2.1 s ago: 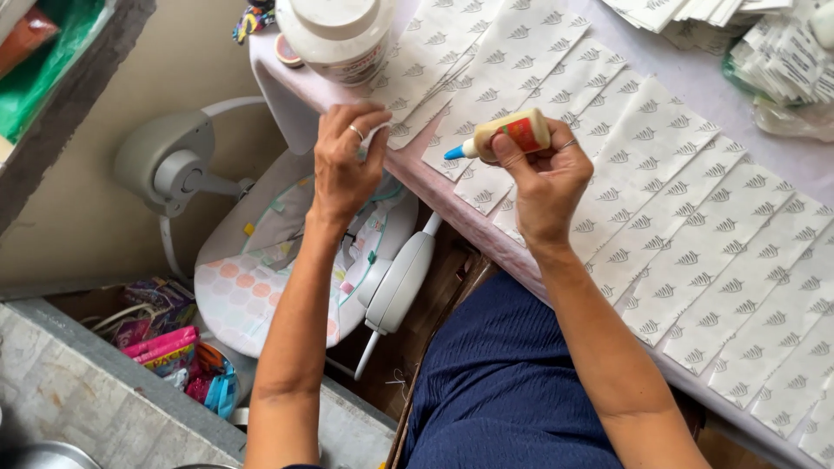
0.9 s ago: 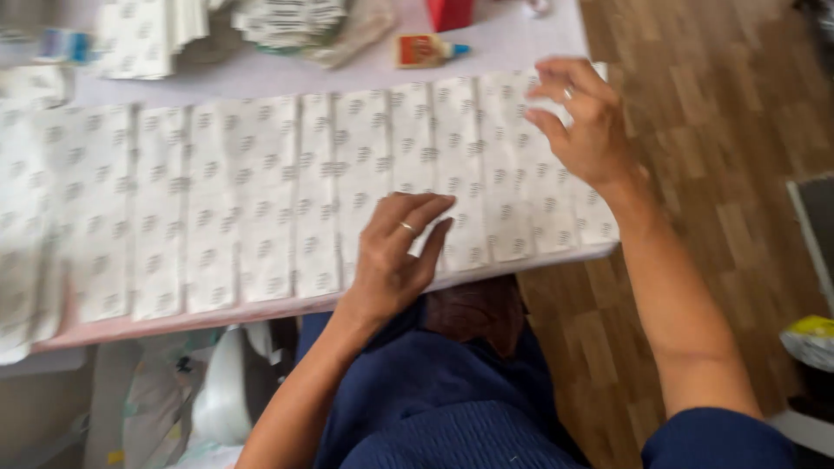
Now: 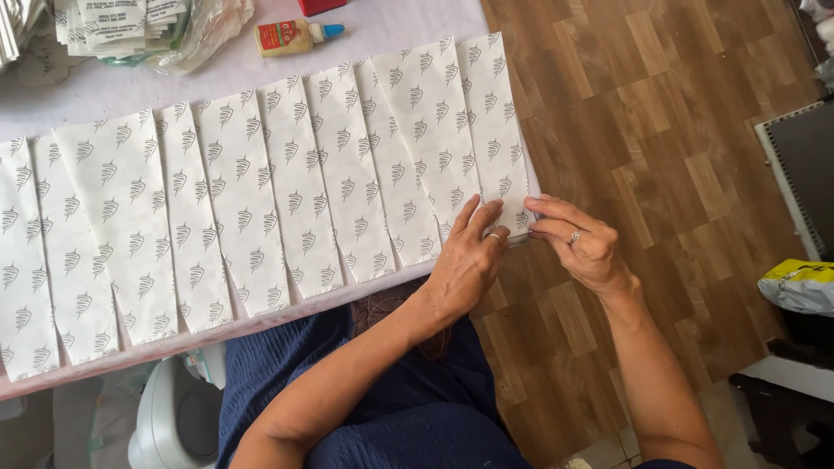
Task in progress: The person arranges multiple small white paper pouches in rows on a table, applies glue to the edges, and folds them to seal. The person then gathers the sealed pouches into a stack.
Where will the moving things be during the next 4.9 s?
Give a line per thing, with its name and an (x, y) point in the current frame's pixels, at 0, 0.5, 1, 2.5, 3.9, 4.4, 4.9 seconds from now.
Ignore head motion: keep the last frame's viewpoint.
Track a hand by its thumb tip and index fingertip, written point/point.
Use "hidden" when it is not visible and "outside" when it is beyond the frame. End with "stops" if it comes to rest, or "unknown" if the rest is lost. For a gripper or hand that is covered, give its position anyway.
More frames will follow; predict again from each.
white leaf-print paper pouch: (435, 134) (435, 134) (435, 134) (435, 144) (436, 146) stops
left hand: (505, 238)/(502, 234) (501, 234)/(499, 237) (499, 235)/(503, 227) (458, 263)/(456, 249) (470, 252)/(457, 246) (429, 278)/(440, 257) (413, 279)/(407, 273)
right hand: (529, 227)/(528, 227) (528, 222)/(533, 224) (519, 218)/(539, 208) (478, 252)/(475, 241) (479, 236)/(480, 238) (477, 235)/(466, 233) (435, 268)/(435, 263)

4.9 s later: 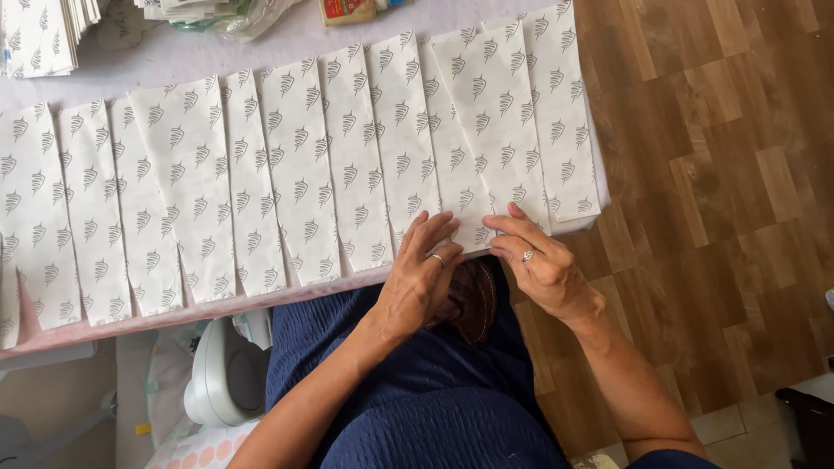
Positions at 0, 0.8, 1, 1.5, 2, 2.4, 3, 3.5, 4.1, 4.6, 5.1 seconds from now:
left hand: (464, 256)/(458, 250) (456, 246)/(455, 237) (449, 244)/(458, 234) (452, 242)/(461, 235) (409, 265)/(404, 244) (406, 271)/(402, 266) (408, 259)/(399, 263) (400, 250)/(396, 245) (399, 256)/(402, 251) (352, 278)/(347, 267) (354, 266)/(350, 272)
right hand: (489, 246)/(489, 241) (485, 228)/(487, 225) (482, 229)/(484, 225) (479, 230)/(480, 224) (441, 255)/(432, 244) (434, 258)/(432, 253) (425, 249)/(434, 248) (427, 240)/(423, 235) (427, 243)/(422, 234) (377, 268)/(370, 259) (375, 259)/(382, 263)

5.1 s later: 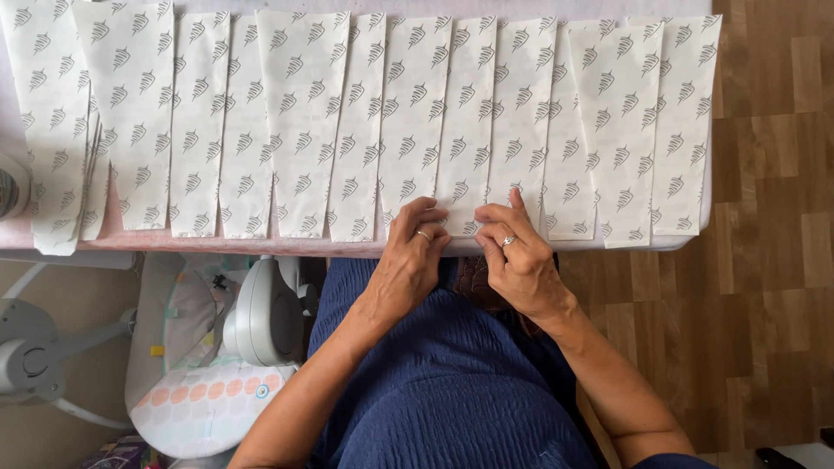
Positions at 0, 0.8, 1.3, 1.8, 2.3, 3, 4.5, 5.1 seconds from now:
left hand: (449, 233)/(441, 239) (462, 231)/(444, 223) (434, 234)/(441, 226) (388, 247)/(385, 240) (388, 240)/(382, 244) (377, 230)/(376, 232) (328, 242)/(325, 244) (328, 237)/(315, 240)
right hand: (475, 230)/(480, 236) (472, 227)/(478, 221) (472, 226)/(472, 219) (413, 246)/(414, 236) (413, 237)/(420, 239) (413, 228)/(415, 227) (357, 238)/(363, 240) (357, 233)/(354, 225)

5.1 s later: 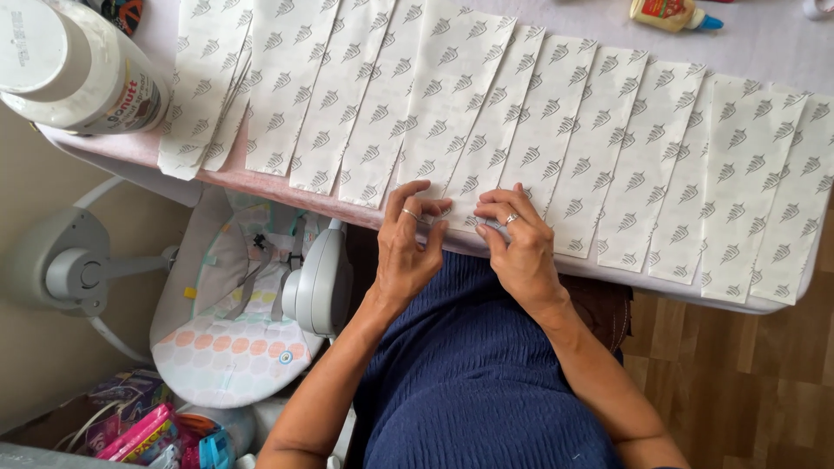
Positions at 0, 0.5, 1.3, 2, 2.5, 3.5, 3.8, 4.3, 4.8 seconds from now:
left hand: (445, 220)/(437, 219) (441, 212)/(443, 209) (393, 214)/(392, 212) (391, 201)/(386, 200) (386, 198)/(382, 191) (336, 195)/(334, 198) (347, 192)/(334, 195) (338, 190)/(332, 184) (335, 189)/(316, 173)
right hand: (475, 223)/(477, 214) (479, 221)/(477, 209) (421, 221)/(426, 216) (421, 208)/(428, 200) (424, 210)/(427, 202) (363, 203)/(371, 205) (364, 197)/(375, 203) (370, 202)/(370, 196) (369, 204)/(369, 191)

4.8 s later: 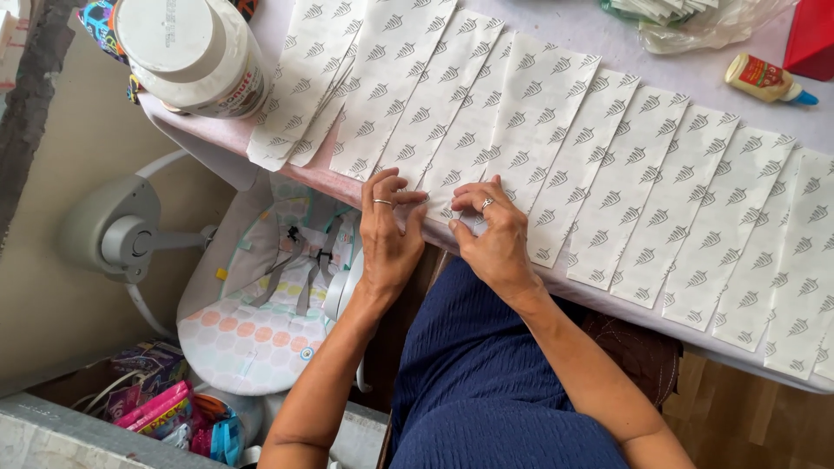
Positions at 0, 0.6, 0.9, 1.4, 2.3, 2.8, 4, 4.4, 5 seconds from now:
left hand: (417, 203)/(406, 185) (403, 199)/(409, 189) (373, 200)/(378, 177) (372, 191)/(370, 191) (366, 180)/(366, 171) (357, 179)/(360, 168) (334, 174)/(326, 174) (334, 175)/(326, 174) (346, 175)/(324, 165)
right hand: (447, 223)/(453, 211) (453, 215)/(454, 206) (396, 210)/(399, 196) (398, 205)/(404, 205) (399, 197)/(400, 188) (399, 197)/(401, 185) (351, 182)/(360, 190) (351, 181)/(361, 178) (356, 182)/(362, 180)

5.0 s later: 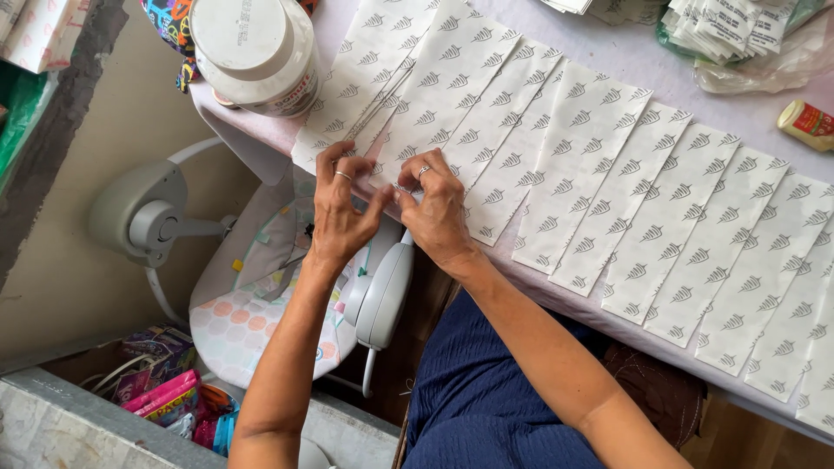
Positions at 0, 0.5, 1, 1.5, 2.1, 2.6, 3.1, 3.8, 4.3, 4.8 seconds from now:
white leaf-print paper pouch: hidden hidden hidden outside outside outside outside outside (769, 244) (704, 215)
white leaf-print paper pouch: outside outside outside outside outside outside outside outside (719, 256) (673, 234)
white leaf-print paper pouch: (799, 317) (799, 317) (799, 317) (799, 317) (799, 317) (799, 317) (799, 317) (799, 317) (664, 257) hidden
white leaf-print paper pouch: (766, 276) (766, 276) (766, 276) (766, 276) (766, 276) (766, 276) (766, 276) (766, 276) (720, 197) hidden
white leaf-print paper pouch: (715, 248) (715, 248) (715, 248) (715, 248) (715, 248) (715, 248) (715, 248) (715, 248) (655, 228) (644, 213)
white leaf-print paper pouch: (577, 164) (577, 164) (577, 164) (577, 164) (577, 164) (577, 164) (577, 164) (577, 164) (627, 190) (621, 194)
white leaf-print paper pouch: (490, 125) (490, 125) (490, 125) (490, 125) (490, 125) (490, 125) (490, 125) (501, 114) (566, 147) (599, 150)
white leaf-print paper pouch: (440, 95) (439, 91) (442, 95) (438, 100) (438, 100) (438, 100) (438, 100) (441, 92) (517, 143) (552, 138)
left hand: (391, 183)/(370, 171) (360, 168)/(357, 156) (368, 163)/(373, 156) (548, 297)/(553, 288) (636, 392)/(652, 367) (632, 381)/(631, 374) (625, 410)/(616, 399) (531, 134)/(495, 67) (641, 186)/(605, 130) (624, 178)/(561, 130)
right hand: (396, 190)/(405, 189) (400, 190)/(402, 184) (401, 195)/(404, 184) (642, 396)/(621, 372) (649, 395)/(661, 372) (659, 391)/(665, 391) (691, 452)/(689, 421) outside (718, 272)/(786, 240) (674, 254)/(732, 244)

